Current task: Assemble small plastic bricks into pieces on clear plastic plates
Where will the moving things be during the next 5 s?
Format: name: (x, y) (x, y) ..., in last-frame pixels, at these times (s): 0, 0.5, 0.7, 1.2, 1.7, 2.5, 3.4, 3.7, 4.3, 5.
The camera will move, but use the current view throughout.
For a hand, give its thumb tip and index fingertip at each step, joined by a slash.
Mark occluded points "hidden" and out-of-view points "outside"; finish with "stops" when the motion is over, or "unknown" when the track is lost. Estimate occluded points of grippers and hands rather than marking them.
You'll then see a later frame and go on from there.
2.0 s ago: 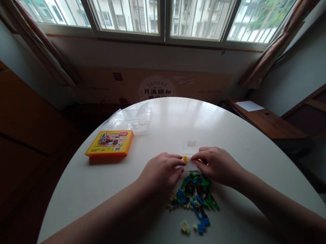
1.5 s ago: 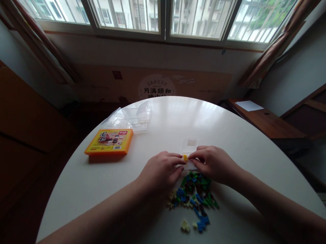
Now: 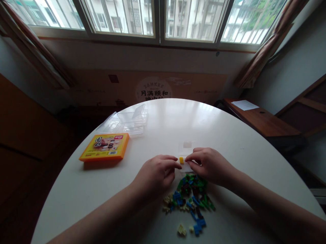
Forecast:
small clear plastic box with label: (186, 163) (186, 164) (186, 163) (186, 163) (186, 163) (186, 163) (191, 163) (191, 163) (191, 163) (191, 159)
left hand: (172, 171)/(183, 170) (171, 172)/(185, 170) (171, 172)/(185, 170) (172, 173)/(185, 170) (172, 173)/(185, 170) (173, 172)/(184, 169) (182, 173)/(174, 138) (169, 145)/(165, 137) (185, 171)/(177, 134) (182, 171)/(183, 144)
right hand: (190, 163)/(185, 165) (188, 161)/(183, 164) (189, 162)/(186, 165) (189, 162)/(183, 163) (189, 162)/(182, 163) (190, 161)/(185, 162) (201, 139)/(194, 130) (203, 137)/(195, 132) (203, 141)/(195, 133) (202, 147)/(195, 146)

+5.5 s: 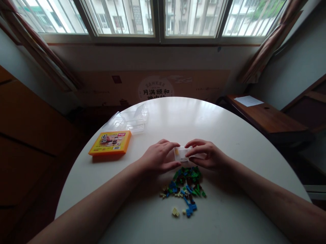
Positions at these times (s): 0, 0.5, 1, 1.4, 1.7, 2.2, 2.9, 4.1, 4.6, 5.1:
small clear plastic box with label: (182, 154) (182, 153) (184, 151) (203, 134) (217, 122) (223, 114) stops
yellow brick piece: (177, 152) (176, 152) (179, 148) (198, 133) (213, 122) (219, 113) stops
larger clear hinged plastic box: (134, 125) (134, 125) (134, 125) (134, 125) (134, 125) (134, 125) (134, 125) (138, 125) (157, 131) (178, 142)
left hand: (180, 164)/(180, 147) (179, 162)/(180, 148) (171, 143)/(172, 134) (173, 145)/(174, 136) (171, 142)/(173, 136) (170, 141)/(173, 136) (172, 146)/(175, 141) (149, 137)/(145, 127) (167, 147)/(169, 136) (179, 160)/(191, 152)
right hand: (192, 160)/(187, 158) (190, 162)/(187, 160) (189, 157)/(190, 156) (209, 137)/(202, 135) (224, 125)/(218, 123) (229, 116)/(223, 113) (225, 118)/(227, 106) (201, 134)/(196, 126) (200, 134)/(194, 129) (194, 147)/(187, 142)

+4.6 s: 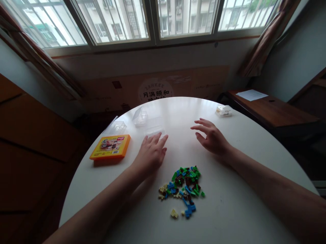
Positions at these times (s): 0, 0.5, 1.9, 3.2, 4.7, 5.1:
larger clear hinged plastic box: (154, 134) (175, 143) (177, 147) stops
left hand: (165, 148)/(167, 137) (176, 161)/(188, 153) (178, 175)/(176, 169) (162, 187)/(155, 185) (161, 187)/(153, 182) (163, 182)/(153, 181)
right hand: (198, 133)/(191, 129) (191, 147)/(184, 143) (194, 176)/(188, 176) (187, 177)/(177, 173) (182, 195)/(170, 193) (185, 198)/(170, 196)

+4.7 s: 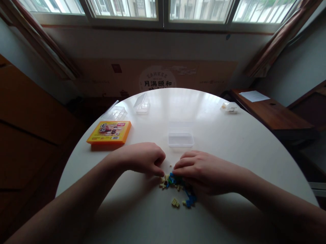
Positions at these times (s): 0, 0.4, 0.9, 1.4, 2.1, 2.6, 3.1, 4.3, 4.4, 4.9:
larger clear hinged plastic box: (181, 138) (181, 138) (181, 138) (182, 139) (185, 147) (184, 147) (185, 146) (179, 143) (179, 144) (179, 146)
small cream brick: hidden hidden hidden hidden hidden (176, 198) (178, 142) (183, 144) (185, 145) (181, 146)
left hand: (162, 176)/(154, 171) (164, 171)/(154, 169) (164, 169)/(155, 169) (171, 174)/(160, 173) (170, 200)/(171, 202) (169, 193)/(171, 199) (178, 144)/(175, 145) (173, 142)/(178, 133) (174, 146)/(179, 132) (178, 158)/(175, 132)
right hand: (185, 184)/(172, 182) (188, 188)/(172, 185) (196, 138)/(190, 136) (194, 143)/(191, 144) (199, 151)/(197, 153) (198, 150)/(194, 151) (189, 151)/(183, 147) (187, 147)/(183, 148) (188, 148)/(184, 149) (190, 149)/(184, 150)

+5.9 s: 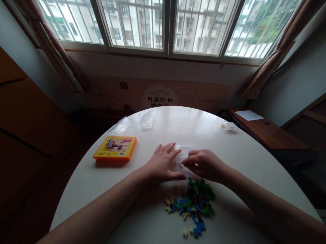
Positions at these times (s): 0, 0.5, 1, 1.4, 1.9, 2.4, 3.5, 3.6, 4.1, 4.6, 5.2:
larger clear hinged plastic box: (185, 163) (186, 162) (186, 163) hidden hidden hidden (193, 168) stops
right hand: (187, 165)/(183, 167) (188, 166)/(181, 168) (189, 166)/(184, 168) (188, 165)/(183, 167) (187, 165)/(184, 167) (188, 166)/(183, 168) (190, 166)/(183, 166) (191, 166)/(185, 166) (193, 166)/(185, 167) (196, 164)/(188, 164) (207, 210)/(213, 217)

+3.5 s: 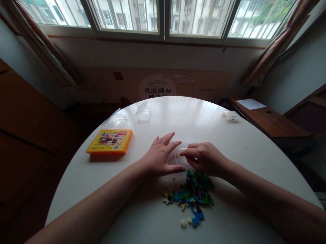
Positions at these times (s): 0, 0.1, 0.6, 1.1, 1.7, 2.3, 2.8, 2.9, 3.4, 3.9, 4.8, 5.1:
small cream brick: hidden hidden hidden hidden (172, 190) (173, 190) (176, 183) (176, 183) (183, 152) (187, 153) (182, 158) (183, 159)
left hand: (185, 171)/(181, 143) (185, 169)/(182, 145) (178, 156)/(176, 154) (168, 186)/(175, 191) (167, 184)/(171, 191) (169, 188)/(173, 192) (171, 186)/(174, 191) (171, 186)/(174, 190) (185, 154)/(181, 157) (191, 154)/(186, 157) (176, 154)/(174, 155) (177, 153)/(173, 156)
right hand: (188, 158)/(181, 158) (189, 158)/(182, 158) (191, 159)/(182, 159) (194, 157)/(185, 157) (205, 203)/(211, 209) (203, 190)/(200, 195) (201, 174)/(199, 179) (201, 173)/(196, 177) (192, 161)/(186, 155) (192, 159)/(188, 153) (189, 158)/(183, 158) (189, 159)/(183, 160)

